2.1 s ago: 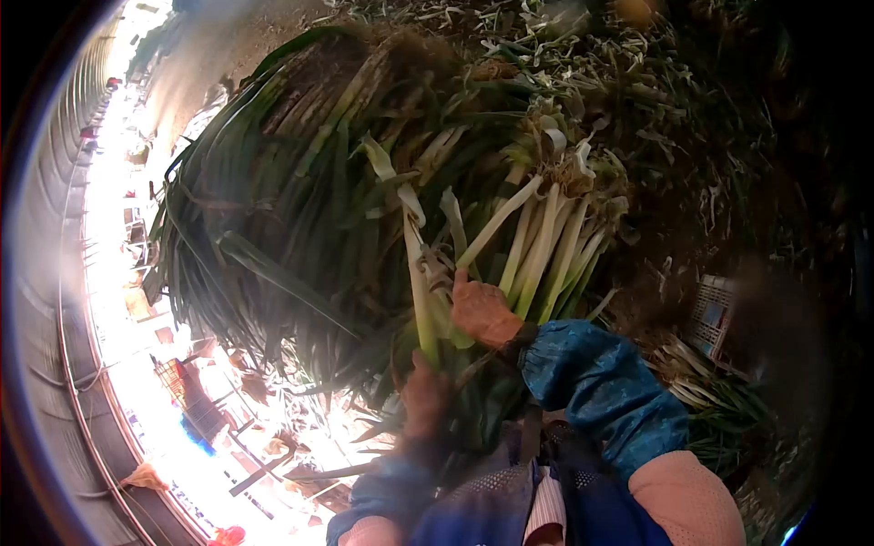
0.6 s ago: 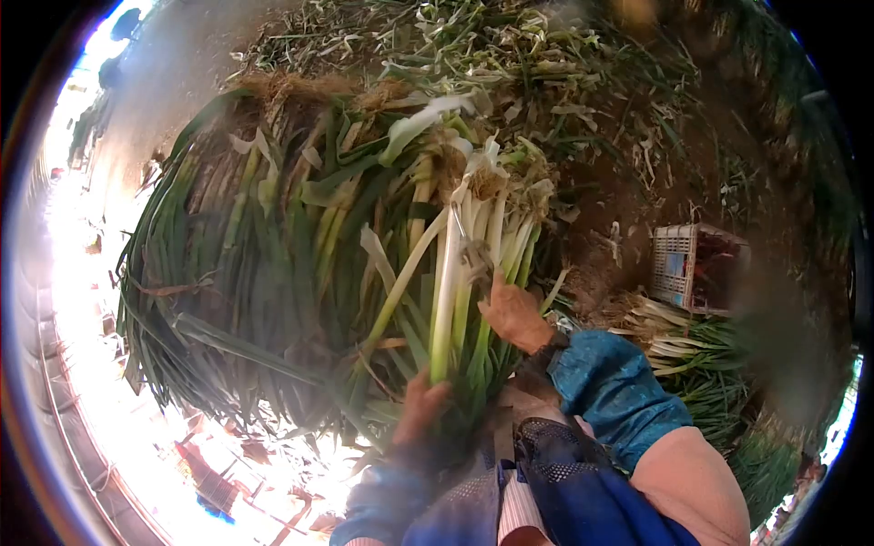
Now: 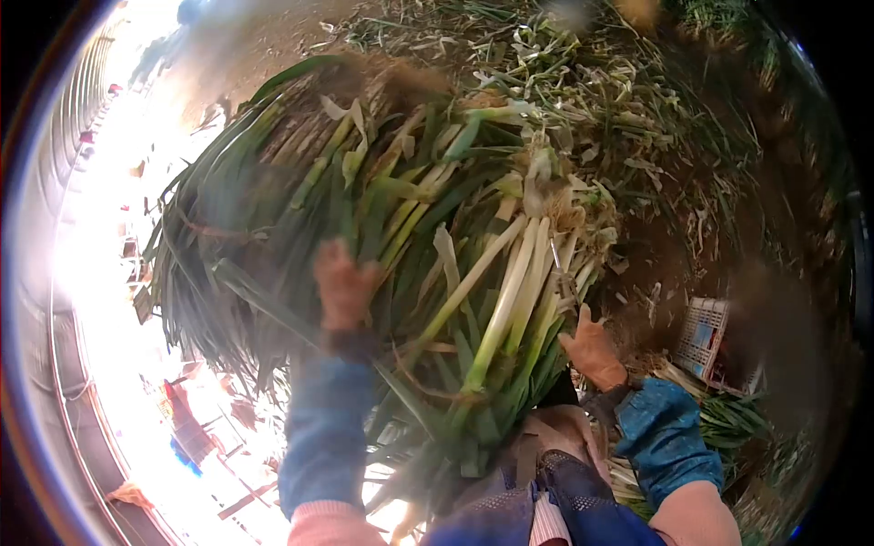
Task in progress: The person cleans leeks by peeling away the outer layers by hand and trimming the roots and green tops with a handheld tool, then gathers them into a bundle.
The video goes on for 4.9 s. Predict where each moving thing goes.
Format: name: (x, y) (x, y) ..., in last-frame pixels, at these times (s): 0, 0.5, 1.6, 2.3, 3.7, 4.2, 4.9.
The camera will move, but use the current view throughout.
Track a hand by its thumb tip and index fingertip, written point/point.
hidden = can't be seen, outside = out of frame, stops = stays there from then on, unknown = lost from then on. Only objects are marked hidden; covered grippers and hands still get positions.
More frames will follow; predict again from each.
handheld peeling tool with metal nozzle: (565, 289) (485, 315) (478, 330) (443, 348) (526, 327) (465, 365) (451, 300)
thin leek: hidden hidden (388, 254) (399, 295) (508, 296) (484, 289) (484, 289)
thick leek: hidden hidden (409, 264) (411, 274) (412, 272) (419, 283) (426, 314)
left hand: (374, 268)/(343, 239) (347, 297)/(332, 285) (404, 288)/(405, 287) (433, 350)/(416, 333) (454, 328)/(438, 320) (434, 323)/(414, 319) (435, 356)/(435, 350)
right hand: (562, 336)/(588, 305) (493, 361)/(511, 329) (492, 377)/(509, 335) (462, 395)/(475, 352) (534, 375)/(553, 335) (482, 414)/(498, 369) (464, 345)/(480, 313)

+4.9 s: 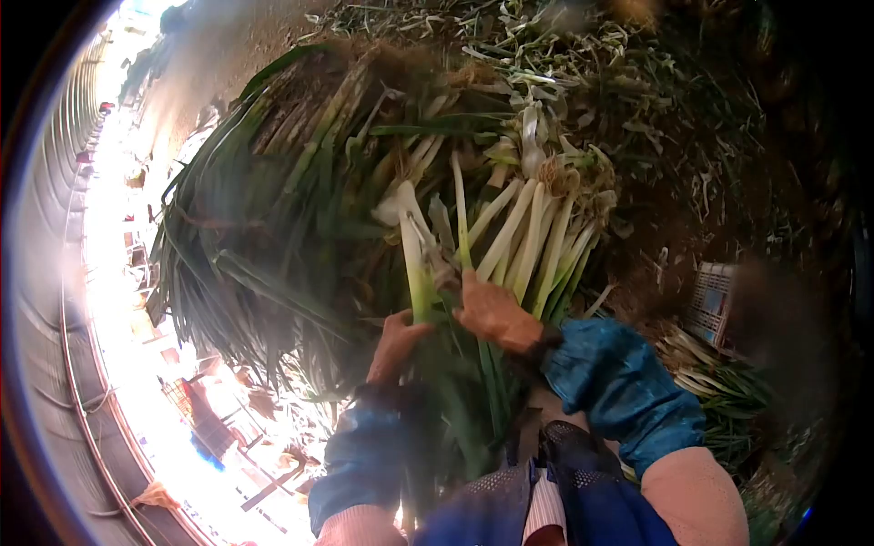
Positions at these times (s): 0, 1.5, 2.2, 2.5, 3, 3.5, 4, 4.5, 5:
handheld peeling tool with metal nozzle: (441, 268) (517, 238) (500, 281) (509, 255) (528, 255) (529, 237) (637, 405) (551, 505) (514, 500)
thick leek: (418, 284) (462, 195) (466, 295) (451, 252) (487, 260) (484, 246) (478, 239) (484, 238) hidden
bundle of peeled leeks: (533, 266) (533, 266) (533, 266) (533, 266) (533, 266) (533, 275) (516, 287) (498, 283) (509, 287)
left hand: (429, 325)/(430, 319) (481, 234)/(460, 224) (475, 345)/(480, 318) (453, 299)/(448, 267) (489, 305)/(473, 290) (477, 297)/(467, 277) (466, 292)/(460, 274) (476, 280)/(467, 265) (521, 299)/(518, 284)
right hand: (457, 312)/(472, 279) (529, 285)/(541, 255) (515, 319)/(527, 290) (518, 299)/(534, 274) (535, 291)/(551, 267) (534, 289)/(544, 272) (624, 425)/(635, 417) (536, 516)/(538, 516) (502, 498)/(503, 498)

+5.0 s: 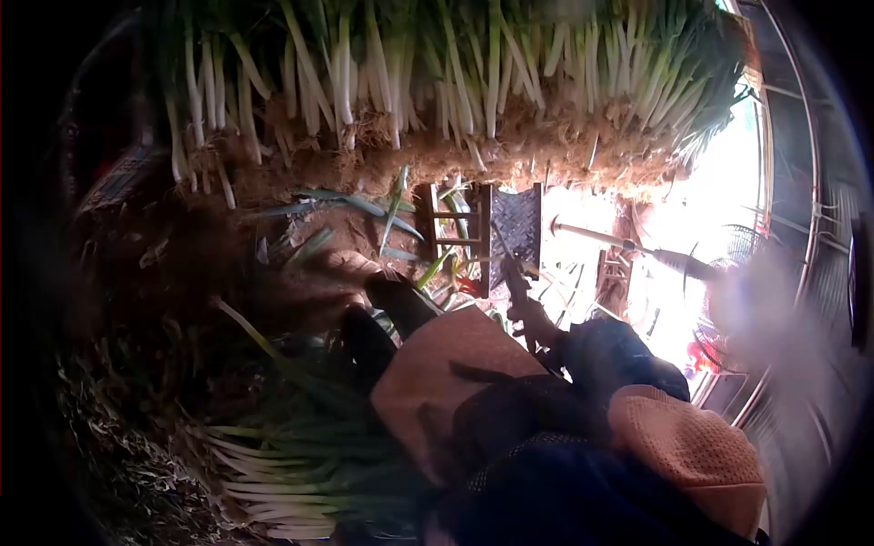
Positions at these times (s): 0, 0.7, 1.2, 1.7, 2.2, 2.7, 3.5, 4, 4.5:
handheld peeling tool with metal nozzle: (513, 277) (527, 281) (334, 334) (304, 420) (293, 432) (283, 444) (282, 448) (282, 451) (216, 474)
bundle of peeled leeks: (307, 471) (298, 479) (303, 481) (290, 499) (297, 507) (281, 516) (294, 518) stops
slender leek: (266, 348) (266, 348) (266, 348) (228, 404) (232, 423) (244, 445) (265, 458) (253, 446) hidden
left hand: (308, 490)/(304, 496) (330, 514)/(328, 517) (335, 524)/(334, 528) (338, 524)/(336, 529) (336, 525)/(335, 528) (326, 528)/(328, 532) (336, 525)/(332, 525) (341, 526)/(336, 531) (245, 481)/(242, 485)
right hand: (513, 312)/(514, 299) (498, 241)/(499, 231) (279, 326)/(280, 316) (258, 426)/(259, 415) (254, 438)/(252, 427) (267, 462)/(272, 453) (287, 483)/(297, 457) (256, 462)/(266, 451) (205, 480)/(211, 472)

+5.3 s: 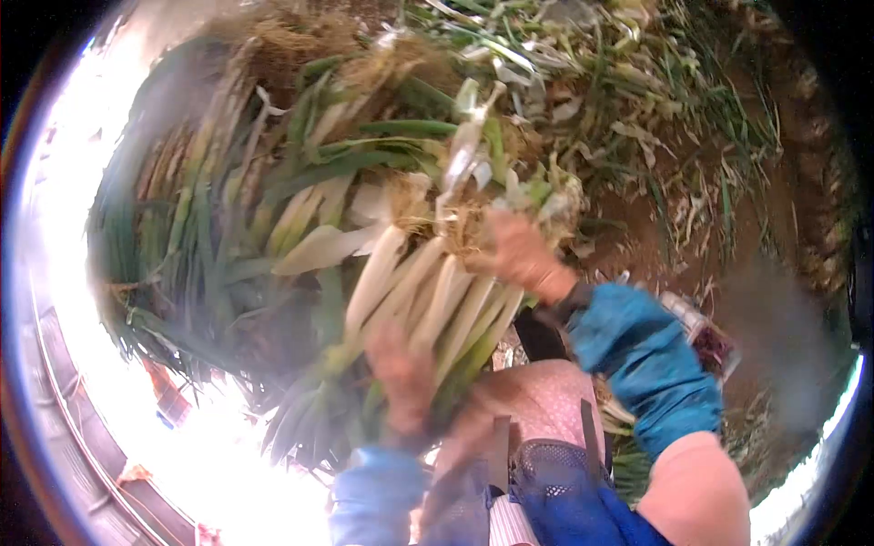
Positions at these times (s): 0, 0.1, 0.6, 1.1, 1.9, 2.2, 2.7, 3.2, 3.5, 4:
thick leek: (358, 314) (364, 289) hidden hidden hidden hidden hidden hidden hidden hidden
bundle of peeled leeks: (423, 334) (404, 332) (404, 352) (402, 357) (388, 380) (393, 366) stops
handful of loose leek leaves and peels: hidden hidden hidden (330, 250) (340, 267) (374, 243) (476, 73) hidden hidden hidden
left hand: (418, 344)/(397, 320) (369, 331)/(344, 311) (386, 345)/(362, 331) (389, 347)/(368, 323) (405, 362)/(395, 349) (404, 360)/(388, 340) (407, 364)/(391, 343) (408, 363)/(393, 347) (407, 359)/(393, 343) (408, 366)/(395, 348)
right hand: (467, 259)/(484, 203) (431, 269)/(443, 208) (382, 258)/(388, 241) (442, 213)/(438, 195) (355, 288)/(324, 275) (457, 231)/(462, 224) (389, 252)/(356, 201) (353, 209)/(354, 201) (419, 54)/(420, 23) (412, 55)/(427, 51)

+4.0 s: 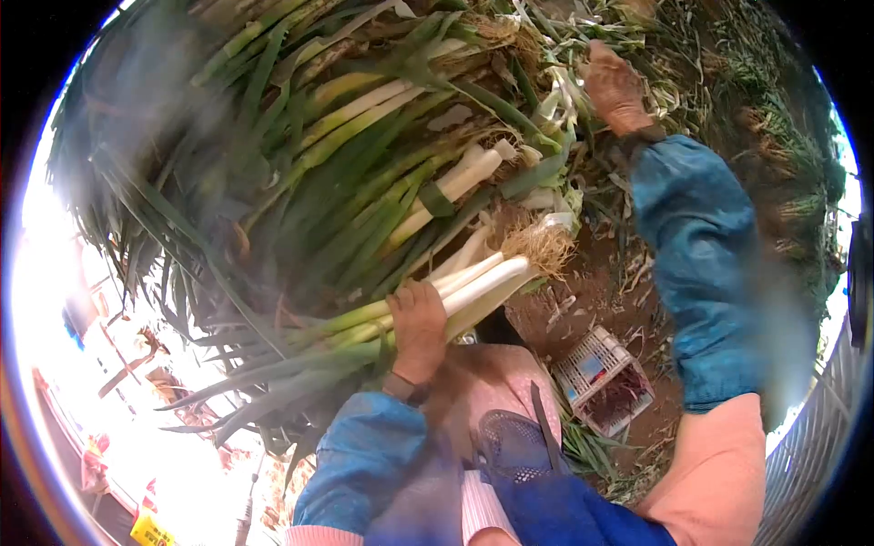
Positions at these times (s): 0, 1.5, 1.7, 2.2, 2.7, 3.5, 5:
bundle of peeled leeks: (417, 308) (435, 317) (438, 312) (433, 314) (438, 313) (451, 308) (453, 311)
loose green leek leaf: (533, 177) (533, 177) (533, 177) (551, 154) hidden hidden hidden
left hand: (431, 308)/(425, 284) (460, 334)/(436, 292) (466, 335)/(443, 298) (464, 335)/(443, 298) (466, 316)/(434, 281) (441, 305)/(449, 300) (451, 314)/(441, 307)
right hand: (580, 56)/(586, 60) (499, 256)/(504, 245) (493, 239)/(487, 218) (557, 179)/(551, 171) (500, 286)/(510, 274) (575, 240)/(570, 242) (524, 206)/(537, 211)

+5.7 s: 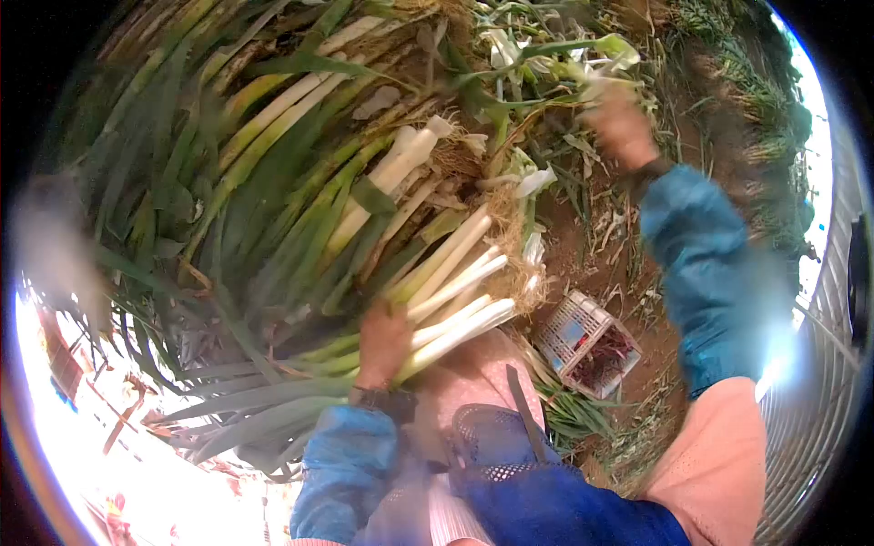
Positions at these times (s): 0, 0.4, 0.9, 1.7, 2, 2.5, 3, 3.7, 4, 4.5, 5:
bundle of peeled leeks: (412, 322) (410, 326) (411, 327) (432, 327) (430, 332) (436, 332) (444, 332) (449, 336) (447, 339) (459, 337) (466, 340)
strip of leek leaf and peel: hidden hidden hidden hidden hidden (491, 217) (560, 126) hidden hidden hidden hidden
left hand: (408, 325)/(402, 313) (406, 329)/(402, 316) (409, 331)/(404, 314) (431, 316)/(411, 289) (434, 321)/(414, 292) (436, 328)/(416, 295) (441, 330)/(421, 300) (444, 340)/(427, 307) (444, 341)/(426, 312) (459, 317)/(452, 294) (472, 333)/(449, 303)
right hand: (586, 119)/(590, 103) (476, 187)/(467, 183) (454, 223)/(455, 208) (475, 242)/(493, 228) (486, 245)/(493, 243) (508, 237)/(507, 227) (624, 160)/(628, 148) (577, 177)/(577, 169) (479, 260)/(475, 255) (512, 292)/(513, 289) (567, 216)/(583, 223)

